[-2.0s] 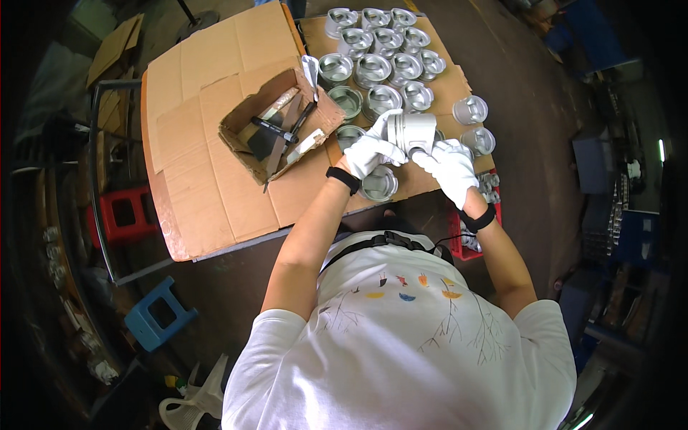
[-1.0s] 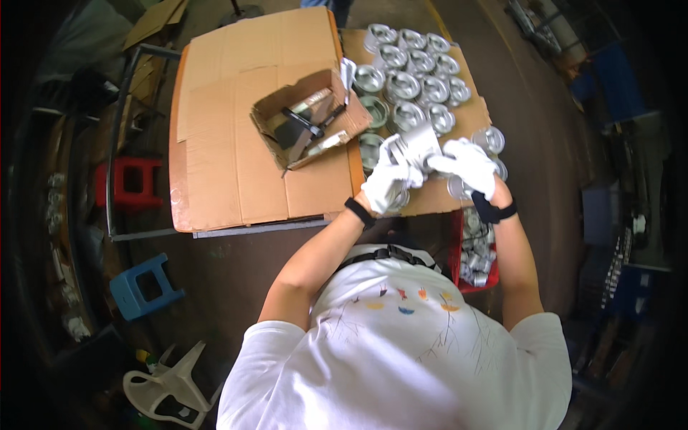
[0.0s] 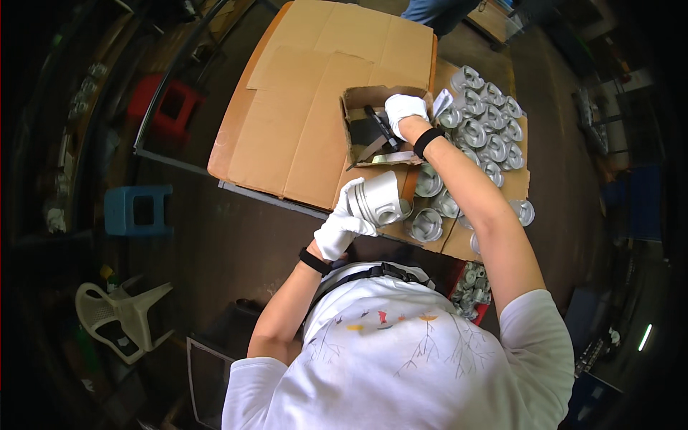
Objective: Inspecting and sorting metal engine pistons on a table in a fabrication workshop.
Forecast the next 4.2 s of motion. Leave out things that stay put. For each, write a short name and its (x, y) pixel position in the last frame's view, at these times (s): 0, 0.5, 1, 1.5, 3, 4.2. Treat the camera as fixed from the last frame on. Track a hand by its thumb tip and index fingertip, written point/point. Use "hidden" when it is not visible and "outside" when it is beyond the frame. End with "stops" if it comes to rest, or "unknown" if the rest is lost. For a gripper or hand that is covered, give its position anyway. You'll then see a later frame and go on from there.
silver metal piston: (376, 200) (381, 189) (405, 185) stops
small flat metal file: (399, 137) (400, 167) (399, 201) (399, 198) stops
left hand: (368, 228)/(364, 181) (370, 218)/(368, 170) (397, 214)/(392, 173) (402, 216)/(392, 177) stops
right hand: (396, 113)/(395, 114) (413, 98)/(412, 96) (409, 224)/(412, 222) (410, 223)/(416, 218) stops

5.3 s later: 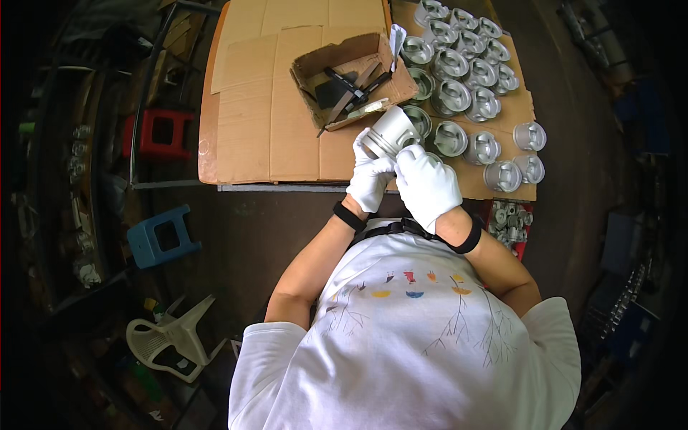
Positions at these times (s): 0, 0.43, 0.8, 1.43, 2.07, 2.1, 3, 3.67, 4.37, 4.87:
silver metal piston: (391, 133) (391, 132) (387, 139) (405, 135) (455, 143) (455, 143) (459, 151) (462, 152) (498, 153) (534, 160)
small flat metal file: (382, 144) (382, 143) (391, 102) (367, 77) stops
left hand: (393, 165)/(377, 128) (393, 165)/(377, 128) (388, 160)/(389, 134) (380, 120)/(409, 126) (435, 120)/(455, 131) (436, 120)/(455, 131) (451, 152)/(446, 124) (442, 125)/(469, 141) (475, 129)/(496, 151) (516, 138)/(523, 147)
right hand: (399, 172)/(406, 166) (399, 171)/(405, 164) (400, 113)/(406, 105) (419, 136)/(427, 125) (454, 153)/(463, 148) (455, 154)/(464, 150) (466, 126)/(458, 132) (472, 147)/(472, 148) (519, 144)/(510, 133) (524, 158)/(521, 156)

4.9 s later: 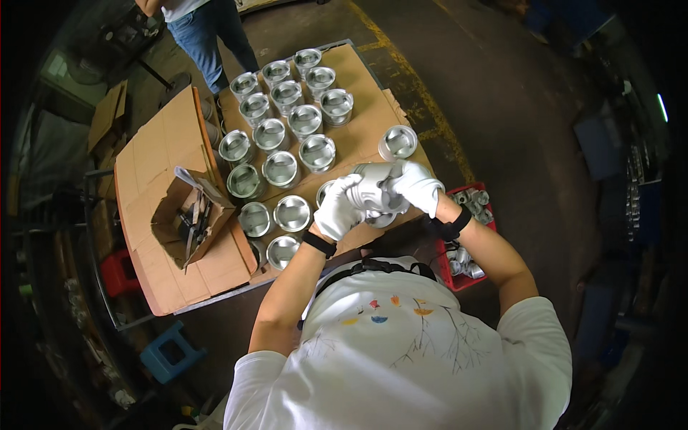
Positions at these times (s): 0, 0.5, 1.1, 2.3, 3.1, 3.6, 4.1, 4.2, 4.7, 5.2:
silver metal piston: (375, 187) (378, 105) stops
silver metal piston: (335, 105) (335, 105) (335, 105) (377, 128) (374, 151) (343, 159) (343, 171) (347, 172) (342, 173) (364, 134)
left hand: (346, 176)/(366, 175) (332, 190)/(351, 179) (318, 197)/(336, 186) (323, 167)/(347, 167) (345, 134)/(373, 135) (321, 150)/(346, 146) (317, 154)/(341, 153) (322, 157)/(344, 155) (321, 156)/(352, 154) (303, 187)/(319, 185)
right hand: (379, 182)/(380, 180) (377, 96)/(376, 93) (335, 119)/(334, 112) (370, 132)/(367, 126) (393, 162)/(387, 137) (354, 156)/(351, 143) (347, 147)/(349, 154) (345, 141)/(347, 152) (369, 161)/(368, 166) (381, 131)/(372, 129)

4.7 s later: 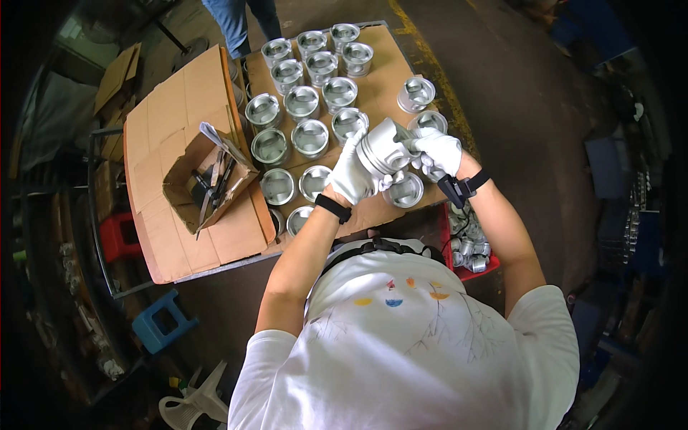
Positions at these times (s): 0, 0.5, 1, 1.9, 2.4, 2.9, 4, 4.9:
silver metal piston: (385, 147) (402, 115) (408, 110) (313, 146) (310, 165) (311, 180) (310, 181) (303, 177)
left hand: (363, 128)/(393, 130) (337, 157)/(353, 157) (338, 156)/(361, 158) (298, 159)/(312, 150) (287, 167)/(314, 155) (287, 165)/(318, 158) (288, 164)/(300, 162) (277, 176)/(298, 164)
right hand: (409, 141)/(406, 146) (417, 114)/(408, 111) (428, 114)/(419, 114) (305, 168)/(328, 122) (321, 195)/(323, 145) (318, 207)/(327, 160) (314, 207)/(334, 175) (318, 194)/(323, 161)

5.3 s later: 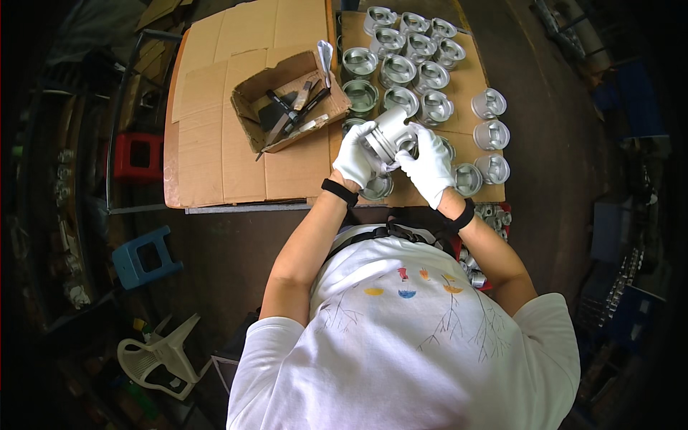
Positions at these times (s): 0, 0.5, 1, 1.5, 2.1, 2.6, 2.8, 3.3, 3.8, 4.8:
silver metal piston: (389, 135) (389, 138) (390, 142) (397, 144) (445, 141) (467, 145) (481, 157) (481, 127) stops
silver metal piston: (445, 150) (445, 150) (445, 150) (445, 150) (445, 150) (445, 150) (445, 150) (445, 150) (445, 150) (459, 148)
left hand: (369, 122)/(387, 122) (368, 124)/(390, 126) (370, 126)/(390, 130) (375, 127)/(398, 134) (409, 127)/(437, 141) (428, 124)/(450, 137) (442, 133)/(456, 146) (423, 122)/(439, 132) (396, 126)/(414, 132) (443, 129)/(457, 144)

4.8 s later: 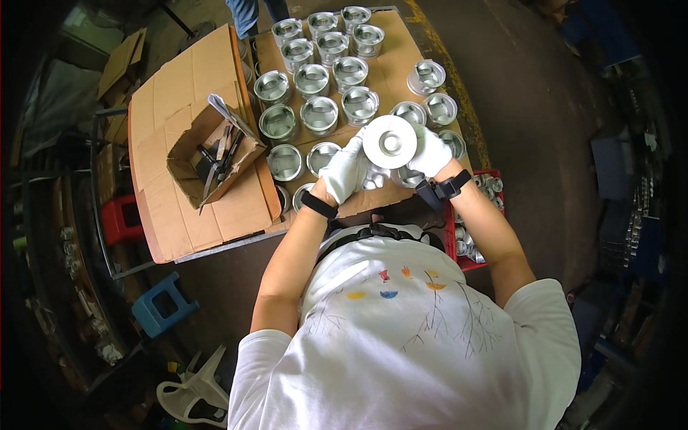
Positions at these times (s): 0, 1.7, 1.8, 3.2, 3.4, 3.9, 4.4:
silver metal piston: (389, 142) (377, 135) (376, 135) (384, 143) (383, 145) (378, 154) (372, 157)
left hand: (360, 130)/(385, 138) (345, 122)/(372, 121) (346, 123)/(371, 123) (356, 127)/(374, 124) (360, 134)/(376, 132) (352, 136)/(384, 141) (346, 160)/(362, 167)
right hand: (395, 149)/(391, 133) (392, 146)/(385, 133) (393, 147)/(387, 132) (392, 125)/(384, 127) (388, 115)/(381, 119) (397, 147)/(392, 147) (384, 152)/(386, 152)

